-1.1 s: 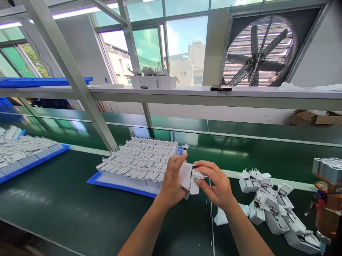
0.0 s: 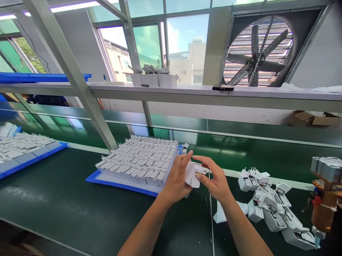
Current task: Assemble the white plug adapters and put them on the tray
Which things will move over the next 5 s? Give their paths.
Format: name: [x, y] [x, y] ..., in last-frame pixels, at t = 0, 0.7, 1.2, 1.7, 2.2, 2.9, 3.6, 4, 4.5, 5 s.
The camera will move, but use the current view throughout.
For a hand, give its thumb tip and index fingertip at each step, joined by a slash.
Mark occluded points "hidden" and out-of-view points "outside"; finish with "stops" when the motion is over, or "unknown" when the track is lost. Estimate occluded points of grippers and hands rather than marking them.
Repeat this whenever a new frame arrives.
white plug adapter: [194, 174] [196, 185] [192, 191] stops
white plug adapter: [184, 149] [184, 149] [184, 149] [184, 150] [185, 154] [199, 164] [195, 167] [195, 172] stops
left hand: [194, 174]/[191, 153] [187, 177]/[186, 154] [179, 170]/[179, 154] [173, 170]/[173, 153] [188, 161]/[183, 143] [187, 162]/[192, 157] [198, 172]/[198, 158] [188, 172]/[199, 162] [188, 174]/[200, 161] [190, 185]/[201, 160]
right hand: [196, 174]/[194, 161] [194, 180]/[200, 183] [194, 165]/[195, 160] [180, 149]/[181, 147] [190, 163]/[194, 141] [203, 171]/[200, 151] [193, 175]/[204, 150] [191, 192]/[201, 155] [192, 192]/[201, 155] [194, 191]/[198, 158]

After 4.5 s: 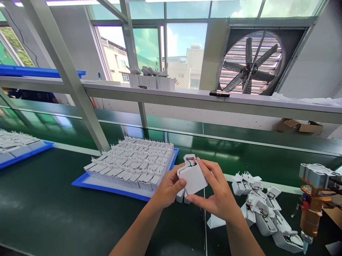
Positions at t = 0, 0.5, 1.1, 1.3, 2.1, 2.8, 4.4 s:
white plug adapter: [192, 176] [192, 177] [193, 174] [190, 175] [191, 172] [198, 187] [194, 194]
left hand: [185, 178]/[196, 165] [187, 189]/[197, 164] [189, 173]/[190, 160] [189, 177]/[185, 157] [191, 178]/[190, 156] [188, 175]/[187, 157] [185, 186]/[184, 171]
right hand: [188, 196]/[198, 160] [189, 195]/[195, 162] [198, 176]/[200, 167] [200, 175]/[197, 168] [194, 171]/[194, 162] [198, 179]/[199, 179] unknown

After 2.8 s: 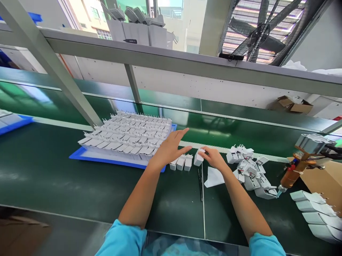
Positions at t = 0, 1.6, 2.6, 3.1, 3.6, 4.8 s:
white plug adapter: hidden hidden [209, 155] [211, 154] [212, 160] [193, 141]
left hand: [191, 147]/[189, 131] [187, 157]/[184, 144] [208, 166]/[211, 146] [204, 157]/[212, 145] [213, 177]/[211, 152] [203, 152]/[194, 140]

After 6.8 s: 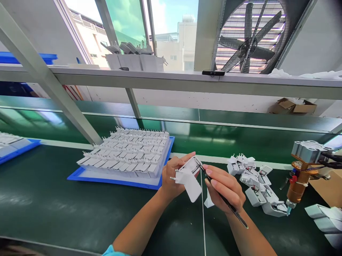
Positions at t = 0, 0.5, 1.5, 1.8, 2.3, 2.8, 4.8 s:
white plug adapter: [189, 175] [187, 172] [190, 160] [190, 160] [192, 160] [190, 161] [198, 173]
black tweezers: [221, 194] [234, 187] hidden hidden hidden hidden [206, 181]
left hand: [196, 170]/[185, 166] [195, 169]/[184, 159] [181, 160]/[188, 146] [181, 159]/[188, 146] [189, 162]/[193, 150] [188, 161]/[192, 149] unknown
right hand: [207, 180]/[208, 185] [218, 179]/[230, 177] [210, 159]/[210, 153] [197, 166]/[202, 172] [201, 165]/[198, 160] [198, 166]/[194, 161] outside

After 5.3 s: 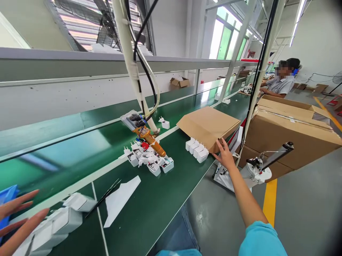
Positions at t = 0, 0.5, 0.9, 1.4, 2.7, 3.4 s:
brown cardboard box with hinged lid: [208, 127] [218, 123] [217, 114] [213, 109] stops
right hand: [214, 153]/[216, 142] [245, 122]/[243, 113] [256, 91]/[251, 89] [231, 86]/[248, 68] [208, 154]/[209, 141] [201, 161]/[204, 149]

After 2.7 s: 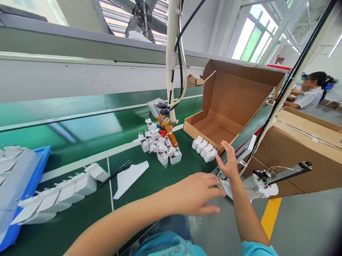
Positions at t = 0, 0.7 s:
left hand: [221, 212]/[227, 198] [199, 150]/[196, 138]
right hand: [218, 155]/[221, 142] [208, 160]/[212, 149]

